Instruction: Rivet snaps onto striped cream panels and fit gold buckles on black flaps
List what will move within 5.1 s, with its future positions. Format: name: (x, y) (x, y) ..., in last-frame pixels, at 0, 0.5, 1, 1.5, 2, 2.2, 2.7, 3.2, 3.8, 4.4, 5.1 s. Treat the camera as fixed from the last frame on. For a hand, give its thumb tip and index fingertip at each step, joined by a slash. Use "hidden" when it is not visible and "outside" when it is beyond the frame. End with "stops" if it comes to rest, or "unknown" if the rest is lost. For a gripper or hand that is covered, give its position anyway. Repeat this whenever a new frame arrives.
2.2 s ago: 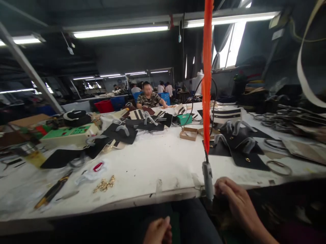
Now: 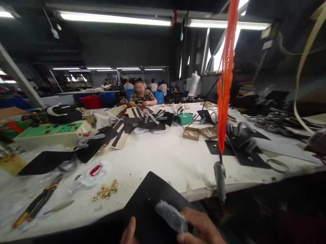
black and striped cream panel with wrapped handle: (158, 213) (149, 243) outside outside (139, 230) (153, 225) (166, 228) outside outside (184, 224) (179, 208)
small gold buckle: hidden hidden hidden (118, 190) (149, 221) (161, 221) (168, 219) (160, 227) outside hidden hidden
right hand: (182, 242)/(176, 229) (181, 243)/(176, 228) (124, 199)/(124, 196) (120, 191)/(120, 192) (151, 225)/(149, 226) (163, 223)/(160, 222) (171, 221)/(171, 220) outside/(163, 228) outside/(185, 243) (187, 227)/(183, 232) (175, 183)/(176, 185)

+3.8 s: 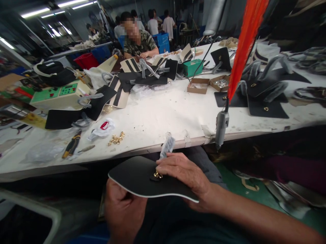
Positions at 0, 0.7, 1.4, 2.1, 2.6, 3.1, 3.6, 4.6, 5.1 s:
black and striped cream panel with wrapped handle: (150, 180) (169, 164) (172, 153) (171, 153) (171, 144) stops
left hand: (151, 180)/(131, 173) (163, 163)/(163, 162) (166, 133)/(165, 131) (164, 133)/(165, 126) (166, 135)/(166, 132) stops
right hand: (169, 192)/(155, 173) (171, 162)/(169, 165) (170, 133)/(172, 135) (169, 134)/(168, 132) (186, 108)/(187, 108) (173, 99)/(174, 100) (176, 105)/(179, 106) (187, 103)/(190, 104) (188, 104)/(191, 104)

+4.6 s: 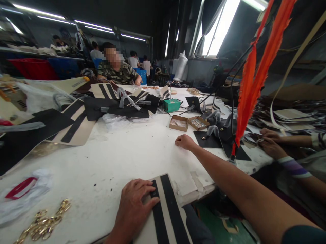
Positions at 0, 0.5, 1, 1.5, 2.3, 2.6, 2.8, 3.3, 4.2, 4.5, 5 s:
black and striped cream panel with wrapped handle: (163, 212) (161, 214) (162, 215) (159, 211) (159, 196) (159, 196) (160, 195) (158, 198) (163, 229) (163, 229) (164, 233)
left hand: (155, 198)/(155, 192) (155, 198)/(155, 192) (155, 200)/(155, 193) (154, 202)/(155, 194) (163, 209)/(154, 198) (163, 212)/(156, 198) (163, 213)/(155, 198) (162, 211)/(155, 198) (156, 199)/(156, 192) stops
right hand: (175, 144)/(177, 144) (175, 145)/(178, 145) (175, 146)/(177, 147) (165, 146)/(165, 148) (164, 149)/(165, 152) (164, 149)/(165, 153) (164, 149)/(166, 153) (164, 148)/(166, 152) (167, 144)/(167, 146) stops

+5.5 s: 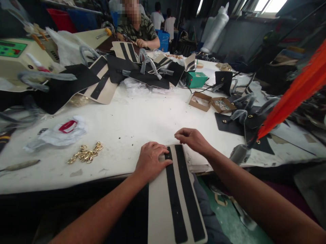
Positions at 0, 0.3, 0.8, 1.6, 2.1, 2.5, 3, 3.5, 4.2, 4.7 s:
gray electric screwdriver on orange strap: (238, 156) (238, 156) (238, 156) (238, 156) (234, 157) (216, 136) (194, 132) (191, 132) (186, 132) (188, 131)
small silver snap rivet: (176, 136) (169, 154) stops
right hand: (176, 135)/(175, 137) (171, 157)/(169, 160) (170, 157)/(170, 159) (186, 157)/(183, 156) (226, 159)/(230, 164) (189, 139)/(193, 145) (171, 135)/(175, 143) (168, 138)/(173, 145) (163, 143)/(171, 145) (166, 143)/(173, 143)

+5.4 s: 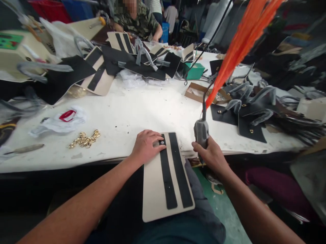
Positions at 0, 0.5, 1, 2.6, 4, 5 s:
black and striped cream panel with wrapped handle: (167, 176) (166, 176) (150, 148) (123, 190) (147, 191) (158, 202)
gray electric screwdriver on orange strap: (201, 137) (212, 145) stops
small gold buckle: hidden hidden hidden (110, 143) (162, 187) (159, 190)
left hand: (164, 146)/(163, 140) (164, 146)/(164, 139) (102, 143)/(133, 140) (92, 190)/(100, 181) (146, 193)/(142, 183) (170, 223)/(154, 195)
right hand: (193, 141)/(197, 142) (190, 175)/(181, 169) (162, 140)/(162, 140) (108, 147)/(117, 147) (166, 190)/(163, 190) (173, 219)/(161, 194)

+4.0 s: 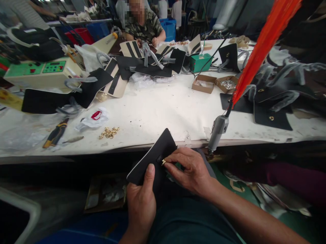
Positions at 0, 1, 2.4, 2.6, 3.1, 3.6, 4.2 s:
black and striped cream panel with wrapped handle: (153, 166) (159, 171) (174, 184) (174, 188) (172, 196) (171, 203) (171, 168)
small silver snap rivet: hidden hidden (175, 208) (175, 212) (171, 219) (171, 217) (172, 178)
left hand: (151, 165)/(150, 162) (169, 187)/(158, 168) (169, 149)/(157, 133) (167, 150)/(157, 134) (163, 153)/(154, 138) (163, 161)/(157, 149) (164, 139)/(161, 135)
right hand: (166, 164)/(164, 164) (172, 184)/(159, 162) (174, 148)/(169, 146) (172, 148)/(168, 146) (168, 150)/(163, 149) (164, 158)/(164, 154) (168, 137)/(169, 139)

